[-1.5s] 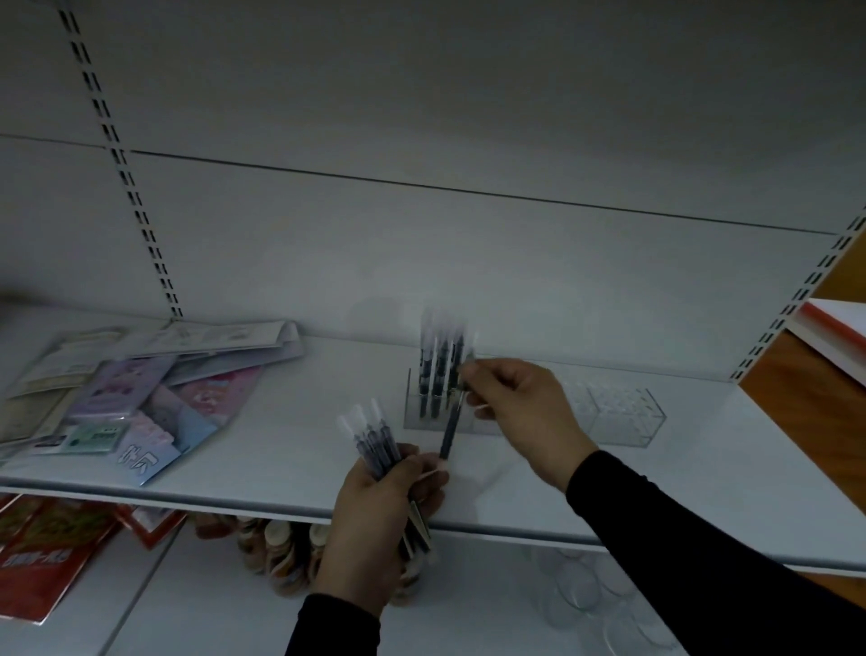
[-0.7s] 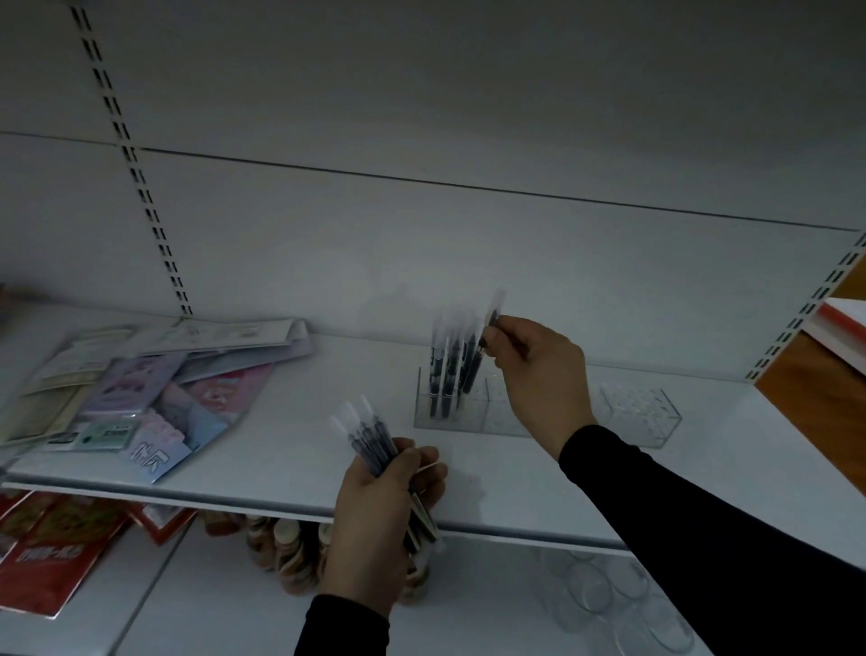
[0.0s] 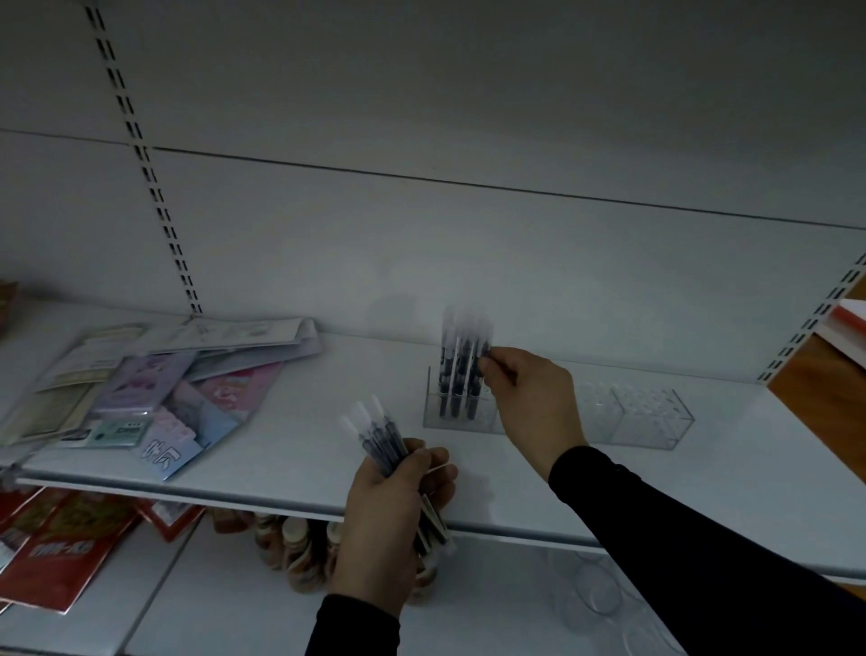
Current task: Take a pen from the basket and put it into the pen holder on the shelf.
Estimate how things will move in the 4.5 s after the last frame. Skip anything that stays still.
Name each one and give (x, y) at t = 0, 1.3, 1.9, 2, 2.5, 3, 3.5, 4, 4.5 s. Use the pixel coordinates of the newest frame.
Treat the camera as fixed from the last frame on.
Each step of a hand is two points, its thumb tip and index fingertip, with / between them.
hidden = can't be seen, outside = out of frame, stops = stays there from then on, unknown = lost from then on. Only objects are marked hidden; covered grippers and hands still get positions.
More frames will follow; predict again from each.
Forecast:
bunch of capped pens: (396, 469) (431, 466) (405, 464) (402, 463) (398, 463) (399, 464) (409, 465) (439, 470) (408, 468)
cream-ended capped pen: hidden (500, 416) (521, 323) (517, 323) (505, 328) (498, 346) (497, 354) stops
dark capped pen: hidden hidden hidden hidden hidden hidden hidden (460, 464) (515, 374)
left hand: (424, 453)/(428, 449) (456, 455)/(465, 454) (427, 444)/(437, 440) (424, 444)/(434, 441) (420, 444)/(430, 440) (423, 444)/(433, 441) (435, 448)/(445, 443) (472, 455)/(481, 440) (439, 447)/(447, 453)
right hand: (487, 357)/(488, 374) (507, 376)/(503, 390) (537, 301)/(524, 297) (531, 300)/(518, 298) (516, 304)/(509, 323) (506, 329)/(501, 348) (508, 351)/(503, 362) (457, 435)/(453, 441) (536, 340)/(529, 340)

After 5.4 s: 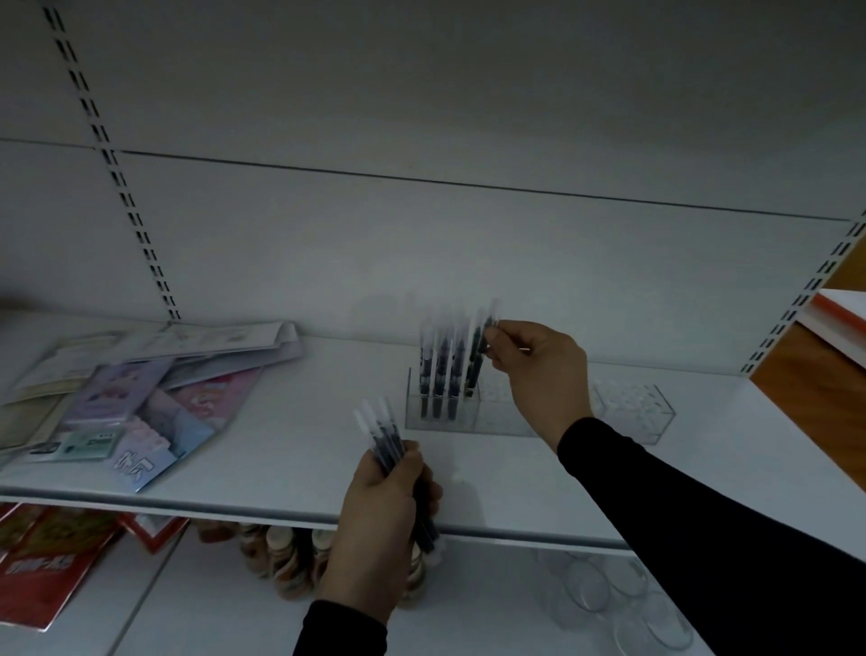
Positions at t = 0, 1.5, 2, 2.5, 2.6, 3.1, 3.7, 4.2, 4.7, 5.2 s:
bunch of capped pens: (396, 469) (395, 469) (391, 468) (389, 467) (389, 468) (401, 470) (456, 469) (418, 468) (407, 471) (409, 469)
dark capped pen: (480, 349) (473, 366) hidden hidden hidden hidden hidden hidden hidden hidden
cream-ended capped pen: hidden (488, 382) (496, 338) (482, 360) (477, 372) stops
dark capped pen: hidden hidden hidden hidden hidden hidden (472, 456) (524, 354) (503, 331) (493, 349)
left hand: (411, 454)/(421, 451) (414, 448)/(428, 449) (407, 447)/(421, 445) (406, 445)/(420, 444) (405, 446)/(418, 445) (416, 454)/(430, 445) (472, 452)/(489, 437) (432, 448)/(444, 436) (418, 445)/(432, 436) (423, 442)/(433, 432)
right hand: (495, 329)/(491, 326) (498, 351)/(491, 361) (511, 317)/(505, 310) (493, 342)/(489, 347) (487, 350)/(484, 363) (490, 372)/(487, 363) (466, 433)/(462, 438) (531, 328)/(525, 334) (511, 310)/(506, 312) (502, 331)/(495, 335)

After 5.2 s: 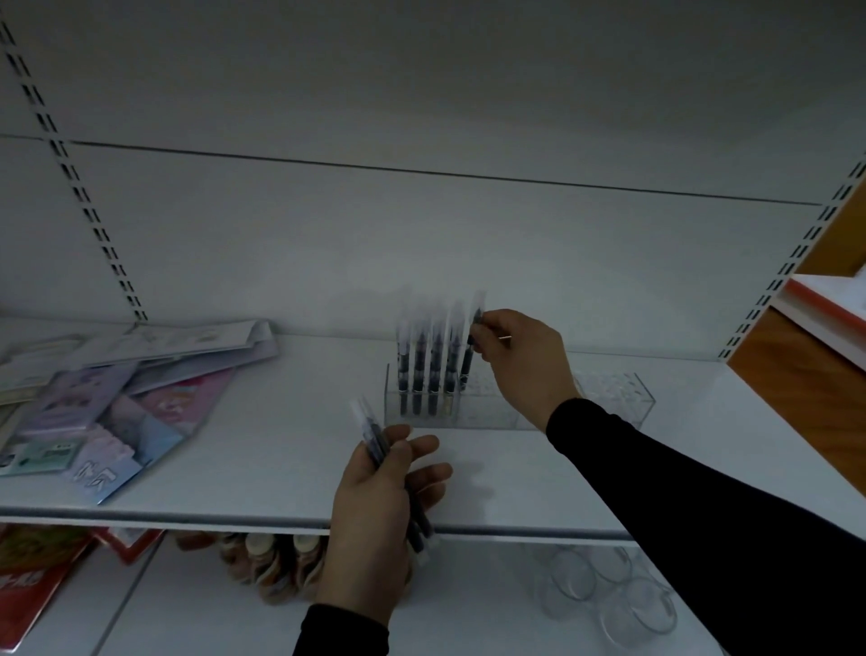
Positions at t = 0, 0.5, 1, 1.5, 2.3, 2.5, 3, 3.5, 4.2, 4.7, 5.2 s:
bunch of capped pens: (387, 468) (398, 468) (425, 472) hidden hidden hidden hidden hidden hidden hidden hidden
dark capped pen: hidden hidden (434, 462) (493, 353) (470, 352) (468, 360) (470, 354) (470, 354) hidden hidden hidden
cream-ended capped pen: hidden hidden hidden (386, 482) (395, 476) (395, 475) (405, 468) (467, 423) (494, 335) (473, 366) (469, 373)
left hand: (401, 440)/(411, 429) (409, 445)/(424, 435) (444, 449)/(465, 441) (397, 445)/(416, 445) (401, 440)/(416, 441) (402, 439)/(417, 441) (417, 434)/(430, 436) (469, 429)/(479, 431) (396, 447)/(360, 402) stops
right hand: (480, 323)/(474, 328) (482, 342)/(476, 343) (426, 427)/(429, 449) (513, 310)/(507, 319) (481, 326)/(476, 335) (479, 335)/(474, 349) (458, 370)/(457, 388) (461, 398)/(462, 404) (507, 309)/(500, 310) (488, 341)/(481, 351) (484, 352)/(479, 354)

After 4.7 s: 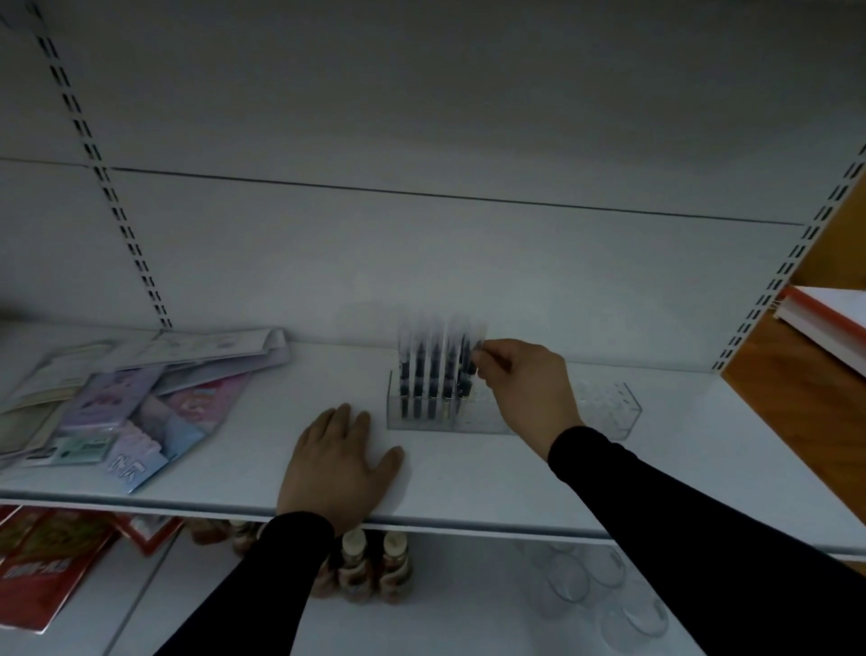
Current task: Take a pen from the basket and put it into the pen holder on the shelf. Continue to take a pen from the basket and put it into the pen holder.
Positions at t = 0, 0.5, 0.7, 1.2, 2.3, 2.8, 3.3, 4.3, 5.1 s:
large bunch of capped pens: hidden hidden hidden hidden hidden outside outside outside (384, 474)
cream-ended capped pen: hidden hidden hidden hidden hidden hidden hidden outside (531, 372)
left hand: (397, 448)/(363, 408) (398, 448)/(366, 405) (398, 447)/(365, 408) (390, 471)/(378, 440) outside outside outside outside (407, 449)/(400, 455)
right hand: (482, 350)/(476, 360) (478, 360)/(474, 362) (487, 363)/(482, 366) (548, 478)/(540, 454) outside outside outside outside (535, 356)/(535, 355)

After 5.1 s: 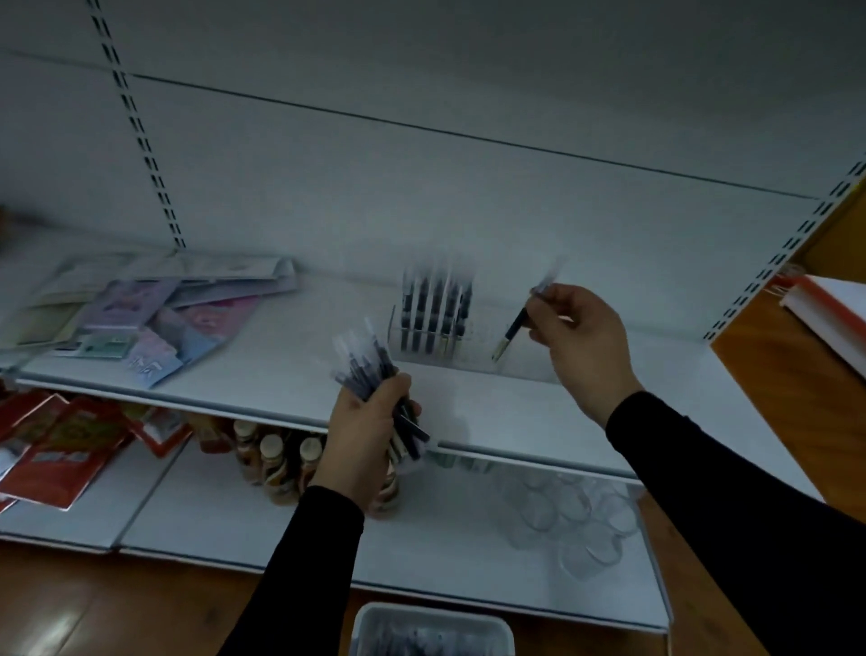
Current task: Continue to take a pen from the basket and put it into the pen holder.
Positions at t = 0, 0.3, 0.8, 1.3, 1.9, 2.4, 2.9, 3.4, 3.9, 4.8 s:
large bunch of capped pens: (380, 392) (362, 377) (366, 377) (367, 382) (390, 386) (416, 391) (387, 387) (379, 386) (380, 388) (395, 392)
cream-ended capped pen: (526, 312) (521, 276) (491, 283) (481, 295) (477, 301) (477, 301) (477, 301) (477, 301) hidden hidden
cream-ended capped pen: hidden hidden hidden hidden hidden (433, 374) (502, 307) (499, 276) (486, 297) (478, 302)
left hand: (404, 373)/(397, 377) (384, 356)/(379, 355) (387, 357)/(382, 359) (388, 360)/(386, 360) (413, 364)/(411, 366) (447, 380)/(448, 361) (411, 369)/(409, 377) (399, 365)/(399, 372) (400, 365)/(399, 371) (421, 377)/(417, 372)
right hand: (532, 299)/(533, 298) (530, 265)/(527, 264) (498, 272)/(495, 266) (487, 285)/(485, 282) (492, 294)/(491, 304) (429, 362)/(432, 363) (508, 290)/(508, 291) (506, 261)/(505, 259) (494, 283)/(494, 294) (429, 340)/(429, 351)

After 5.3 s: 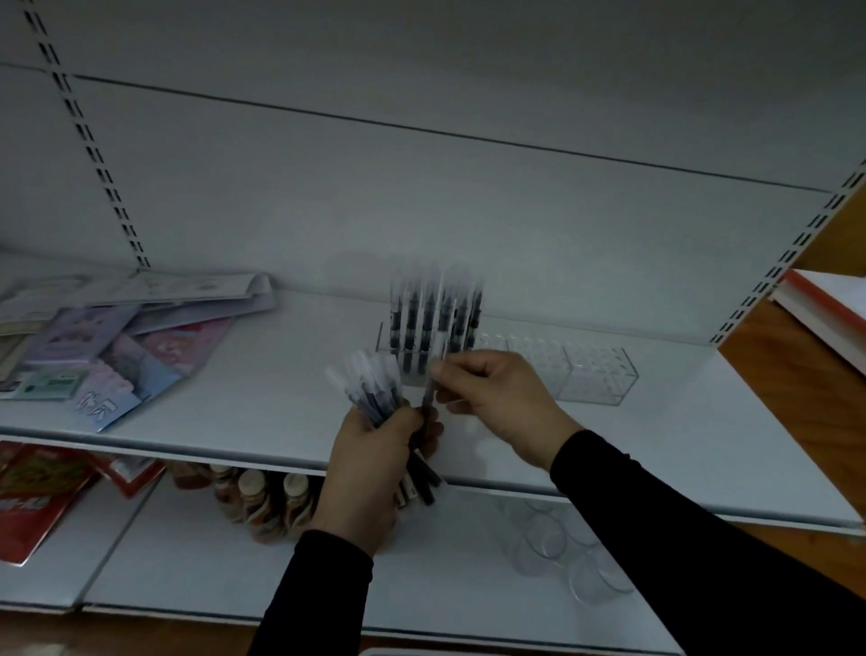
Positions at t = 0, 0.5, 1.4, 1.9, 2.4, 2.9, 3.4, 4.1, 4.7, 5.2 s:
large bunch of capped pens: (388, 423) (387, 427) (392, 427) (406, 428) (410, 431) (392, 424) (387, 424) (393, 428) (410, 433) (419, 428)
dark capped pen: (432, 385) (503, 298) (475, 332) (474, 333) (474, 333) (474, 333) (474, 333) (474, 333) hidden hidden
dark capped pen: hidden hidden hidden hidden (455, 379) (529, 288) (503, 297) (490, 319) stops
dark capped pen: hidden hidden hidden hidden hidden hidden hidden hidden (417, 420) (451, 394)
left hand: (418, 410)/(423, 404) (413, 412)/(408, 413) (423, 411)/(415, 406) (439, 417)/(434, 405) (444, 423)/(438, 410) (424, 408)/(412, 402) (419, 408)/(408, 402) (423, 408)/(416, 407) (443, 415)/(438, 402) (453, 400)/(452, 404)
right hand: (429, 364)/(426, 375) (516, 268)/(508, 269) (487, 310)/(485, 331) (434, 372)/(436, 393) (460, 352)/(457, 362) (561, 255)/(548, 264) (521, 266)/(515, 270) (511, 292)/(508, 301) (400, 385)/(414, 396) (445, 348)/(449, 371)

